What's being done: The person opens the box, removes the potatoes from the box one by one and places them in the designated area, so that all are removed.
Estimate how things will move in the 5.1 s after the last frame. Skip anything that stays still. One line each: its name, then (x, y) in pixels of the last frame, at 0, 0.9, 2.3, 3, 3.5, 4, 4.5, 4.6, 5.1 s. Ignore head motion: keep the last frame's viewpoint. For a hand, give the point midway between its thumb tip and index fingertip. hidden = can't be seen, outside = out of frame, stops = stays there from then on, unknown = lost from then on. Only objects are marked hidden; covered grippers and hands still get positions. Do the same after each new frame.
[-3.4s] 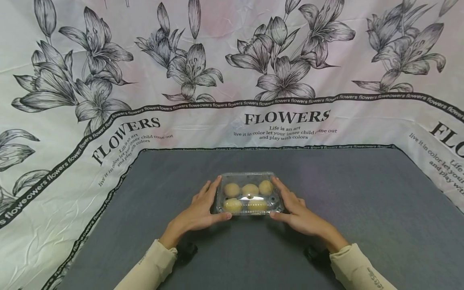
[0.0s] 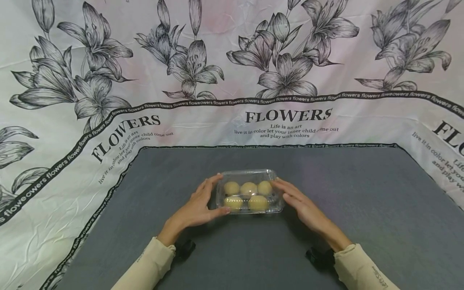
right hand: (278, 188) (275, 191) (276, 180) (279, 171) (280, 165) (278, 159) (277, 154) stops

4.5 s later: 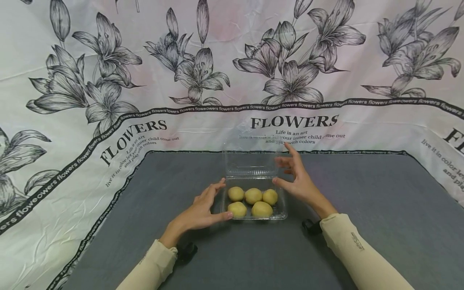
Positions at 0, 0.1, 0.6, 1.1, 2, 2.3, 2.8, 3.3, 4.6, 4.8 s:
right hand: (283, 160) (283, 159) (281, 160) (279, 163) (285, 167) (284, 171) (279, 185) (272, 194) (270, 197) (269, 198)

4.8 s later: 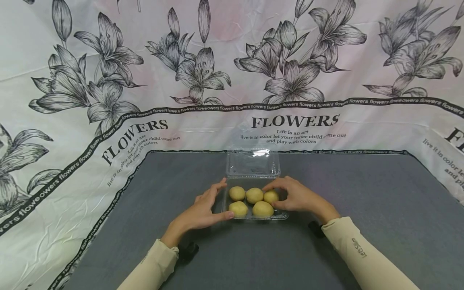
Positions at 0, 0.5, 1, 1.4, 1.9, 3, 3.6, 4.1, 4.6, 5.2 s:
small yellow potato: (271, 197) (272, 197) (271, 196) (271, 192) (276, 188) (296, 184) (301, 188) (304, 191) stops
right hand: (270, 198) (271, 198) (272, 197) (272, 192) (277, 187) (297, 183) (302, 187) stops

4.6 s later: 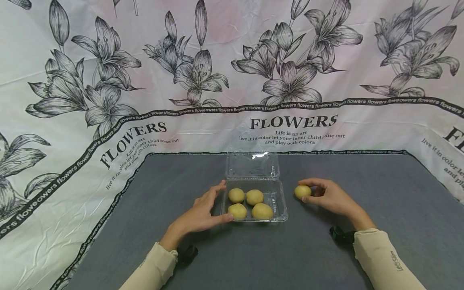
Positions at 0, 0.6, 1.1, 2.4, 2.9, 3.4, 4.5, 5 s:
right hand: (303, 191) (302, 190) (301, 182) (268, 200) (266, 207) stops

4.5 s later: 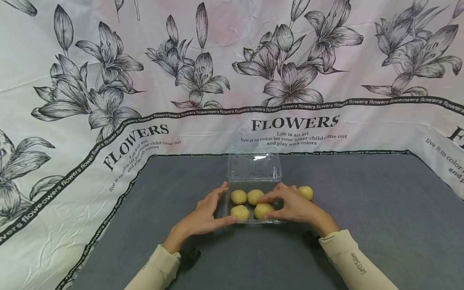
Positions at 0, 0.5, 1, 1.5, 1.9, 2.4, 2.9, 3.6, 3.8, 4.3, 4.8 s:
small yellow potato: (264, 211) (265, 211) (265, 210) (268, 205) (275, 196) (291, 186) (308, 179) (318, 182) (321, 183) (322, 187) (322, 190)
right hand: (264, 210) (265, 209) (265, 208) (268, 203) (276, 195) (292, 183) (309, 176) (321, 177) (324, 178) (324, 181) (324, 185)

